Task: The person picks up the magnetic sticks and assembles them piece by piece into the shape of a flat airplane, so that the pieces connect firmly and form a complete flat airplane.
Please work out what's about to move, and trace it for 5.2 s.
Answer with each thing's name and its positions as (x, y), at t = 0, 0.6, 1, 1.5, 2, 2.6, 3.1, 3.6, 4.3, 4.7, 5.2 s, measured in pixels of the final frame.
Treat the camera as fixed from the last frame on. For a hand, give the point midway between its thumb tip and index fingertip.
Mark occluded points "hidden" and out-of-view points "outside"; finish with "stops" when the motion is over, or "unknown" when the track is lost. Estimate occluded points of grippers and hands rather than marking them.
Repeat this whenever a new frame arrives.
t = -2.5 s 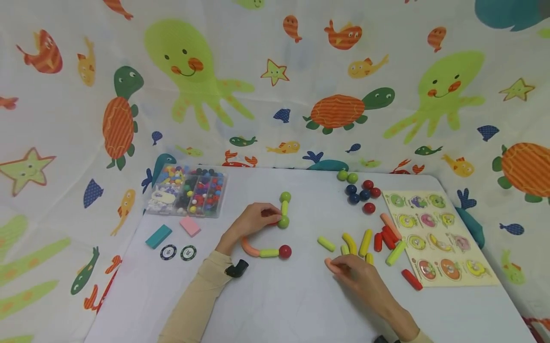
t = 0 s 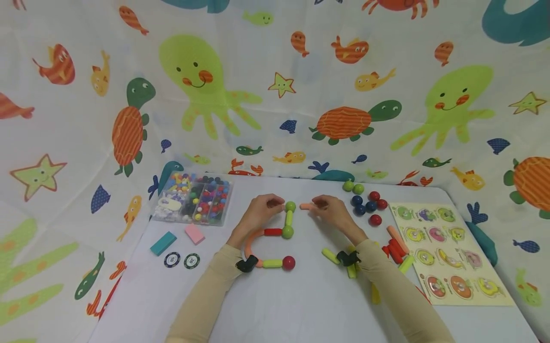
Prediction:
red magnetic ball: (375, 220) (375, 220) (375, 220) (375, 220) (375, 220) (376, 219) (344, 204) (319, 212) stops
left hand: (279, 206) (285, 203) (286, 204) (286, 204) (289, 201) (295, 202) (296, 204) (295, 203) (294, 202) (289, 201) (273, 205)
right hand: (307, 206) (304, 207) (302, 207) (314, 197) (369, 198) (368, 217) (337, 204) (313, 213) (311, 212) (326, 208) (381, 223)

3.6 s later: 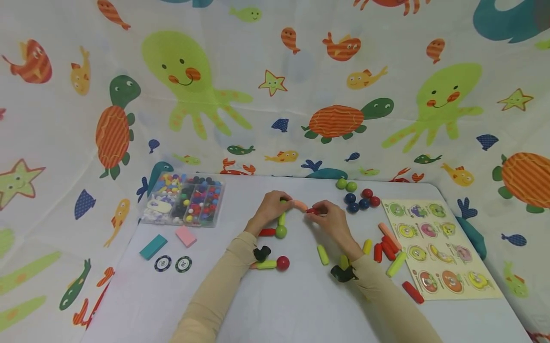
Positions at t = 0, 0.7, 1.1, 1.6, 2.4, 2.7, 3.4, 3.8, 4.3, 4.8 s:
straight pink magnetic stick: (388, 234) (388, 234) (388, 234) (388, 232) (387, 227) (391, 221) (336, 221) (317, 231) (312, 228) (311, 222)
left hand: (288, 202) (288, 201) (282, 200) (266, 205) (266, 214) (266, 214) (272, 219) (275, 221) (277, 225) (278, 226)
right hand: (306, 212) (304, 211) (320, 207) (374, 221) (385, 227) (387, 219) (332, 214) (312, 225) (308, 221) (307, 215)

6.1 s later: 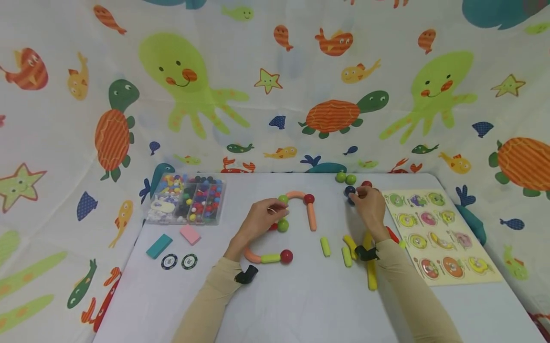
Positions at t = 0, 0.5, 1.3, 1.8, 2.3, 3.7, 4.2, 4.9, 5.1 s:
dark blue magnetic ball: (352, 199) (358, 199) (345, 203) (324, 225) (317, 232) stops
short lime green magnetic stick: (326, 247) (326, 247) (326, 247) (326, 247) (326, 247) (326, 247) (326, 243) (324, 217) (307, 215)
left hand: (283, 211) (304, 211) (313, 217) (313, 216) (312, 215) (278, 212) (280, 216) (280, 219) (280, 221)
right hand: (350, 192) (349, 199) (340, 202) (319, 225) (311, 232) (326, 242) (324, 248) (320, 221) (304, 219)

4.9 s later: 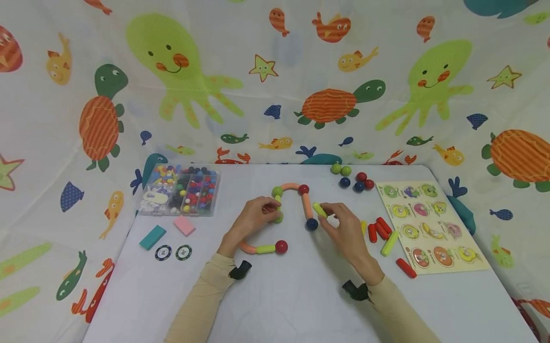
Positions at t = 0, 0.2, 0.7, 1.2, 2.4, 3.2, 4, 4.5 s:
curved pink magnetic stick: (290, 186) (290, 186) (290, 186) (290, 186) (290, 186) (290, 186) (290, 186) (279, 168)
red magnetic ball: (303, 190) (303, 190) (303, 190) (303, 190) (303, 190) (303, 190) (303, 190) (291, 168)
straight pink magnetic stick: (308, 207) (308, 207) (308, 207) (308, 207) (308, 207) (308, 207) (308, 207) (294, 183)
dark blue magnetic ball: (311, 225) (311, 225) hidden hidden (310, 221) (306, 216) (304, 215) (296, 199)
short lime green magnetic stick: (319, 210) (302, 208) (288, 218) (288, 217) (293, 217) (293, 217) (289, 216) (282, 200)
magnetic stick and ball airplane assembly: (266, 219) (266, 219) (266, 219) (266, 219) (266, 219) (264, 217) (261, 217) (255, 200)
left hand: (275, 211) (275, 213) (274, 216) (274, 216) (290, 218) (283, 215) (254, 252) (248, 230)
right hand: (315, 214) (300, 212) (288, 219) (288, 219) (306, 223) (302, 219) (299, 217) (291, 201)

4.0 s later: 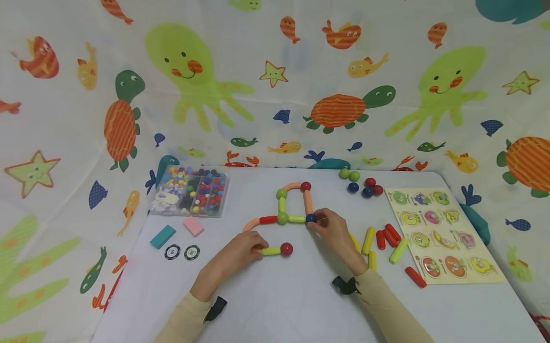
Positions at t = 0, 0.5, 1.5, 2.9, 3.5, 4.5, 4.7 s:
curved pink magnetic stick: (293, 186) (287, 171) stops
red magnetic ball: (306, 186) (299, 172) stops
straight pink magnetic stick: (308, 202) (301, 187) (298, 184) stops
dark blue magnetic ball: (311, 219) (304, 203) (299, 199) stops
short lime green magnetic stick: (297, 219) (290, 203) (286, 199) stops
short lime green magnetic stick: hidden hidden hidden (347, 252) (293, 231) (276, 235) (276, 235)
magnetic stick and ball airplane assembly: (268, 219) (263, 203) (259, 197) stops
left hand: (261, 254) (255, 232) (254, 225) (269, 225) stops
right hand: (306, 220) (299, 204) (313, 191) (342, 256) (289, 236) (271, 241) (271, 241)

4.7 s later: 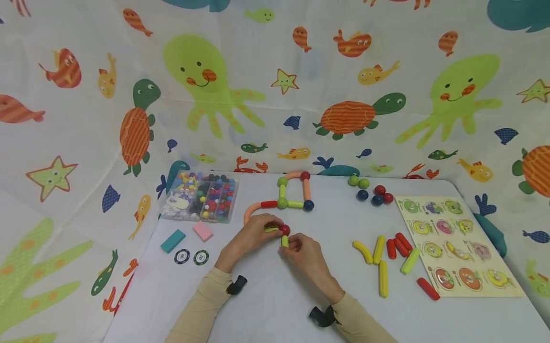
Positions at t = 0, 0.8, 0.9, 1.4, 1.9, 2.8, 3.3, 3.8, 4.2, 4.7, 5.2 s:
dark blue magnetic ball: (362, 195) (362, 195) (362, 195) (363, 193) (354, 191) (291, 260) (286, 260) stops
left hand: (278, 230) (277, 244) (277, 244) (280, 246) (281, 249) (281, 247) (281, 248) (281, 247) (281, 248) (282, 254) (282, 256)
right hand: (280, 247) (361, 188) (361, 189) (357, 194) (347, 190) (285, 263) (280, 263) (278, 263) (284, 261) (352, 239) (357, 247)

